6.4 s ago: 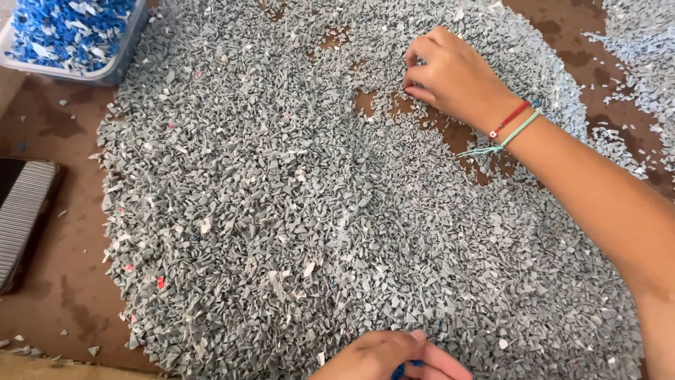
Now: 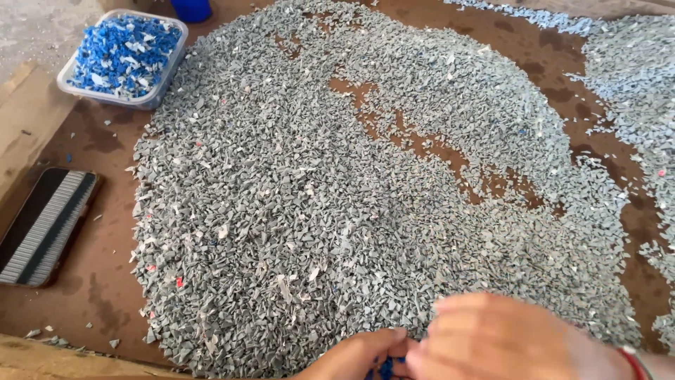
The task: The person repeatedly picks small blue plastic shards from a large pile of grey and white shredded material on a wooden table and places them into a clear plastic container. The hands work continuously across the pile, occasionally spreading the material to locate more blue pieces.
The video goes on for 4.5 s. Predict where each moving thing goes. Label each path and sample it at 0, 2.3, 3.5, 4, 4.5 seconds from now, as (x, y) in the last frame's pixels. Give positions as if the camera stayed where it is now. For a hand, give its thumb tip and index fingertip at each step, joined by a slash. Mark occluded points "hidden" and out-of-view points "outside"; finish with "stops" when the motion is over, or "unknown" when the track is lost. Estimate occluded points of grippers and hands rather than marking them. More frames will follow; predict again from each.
left hand: (401, 330)/(423, 352) (414, 328)/(452, 366) (413, 325)/(421, 337) unknown
right hand: outside/(435, 374) (391, 121)/(388, 113) (407, 337)/(407, 333) (437, 117)/(433, 107) (440, 114)/(439, 108)

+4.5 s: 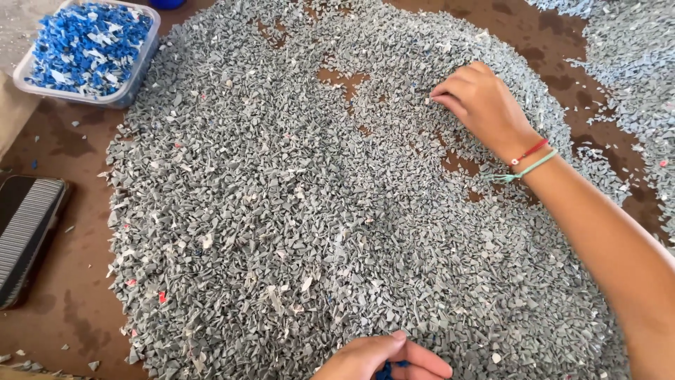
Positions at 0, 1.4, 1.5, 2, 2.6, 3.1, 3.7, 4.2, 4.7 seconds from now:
right hand: (436, 104)/(435, 97) (429, 113)/(425, 102) (430, 114)/(426, 103) (428, 108)/(433, 102) (434, 107)/(440, 103) (431, 109)/(434, 104) (442, 108)/(448, 120) (477, 183)/(473, 205) (466, 299)/(460, 295)

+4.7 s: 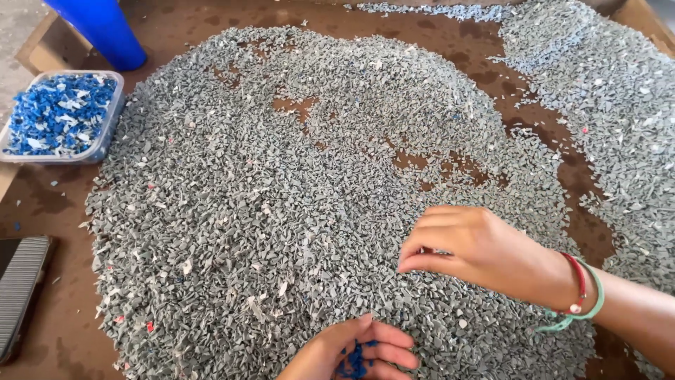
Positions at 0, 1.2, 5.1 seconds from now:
right hand: (404, 270)/(404, 270) (418, 222)/(390, 218) (349, 140)/(345, 137)

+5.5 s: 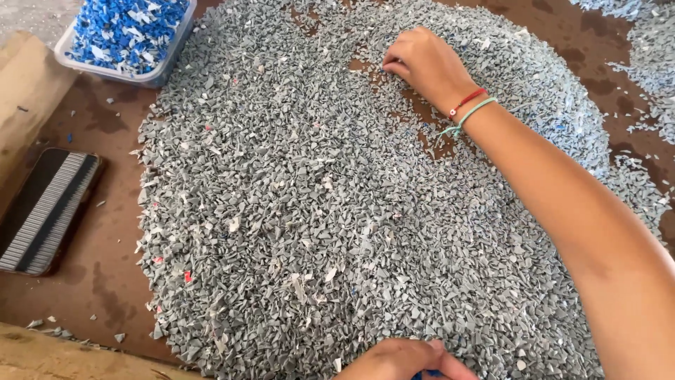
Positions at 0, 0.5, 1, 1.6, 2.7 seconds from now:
right hand: (384, 70)/(388, 69) (381, 67)/(390, 69) (428, 156)/(431, 168) (434, 379)/(460, 367) (432, 128)/(435, 126)

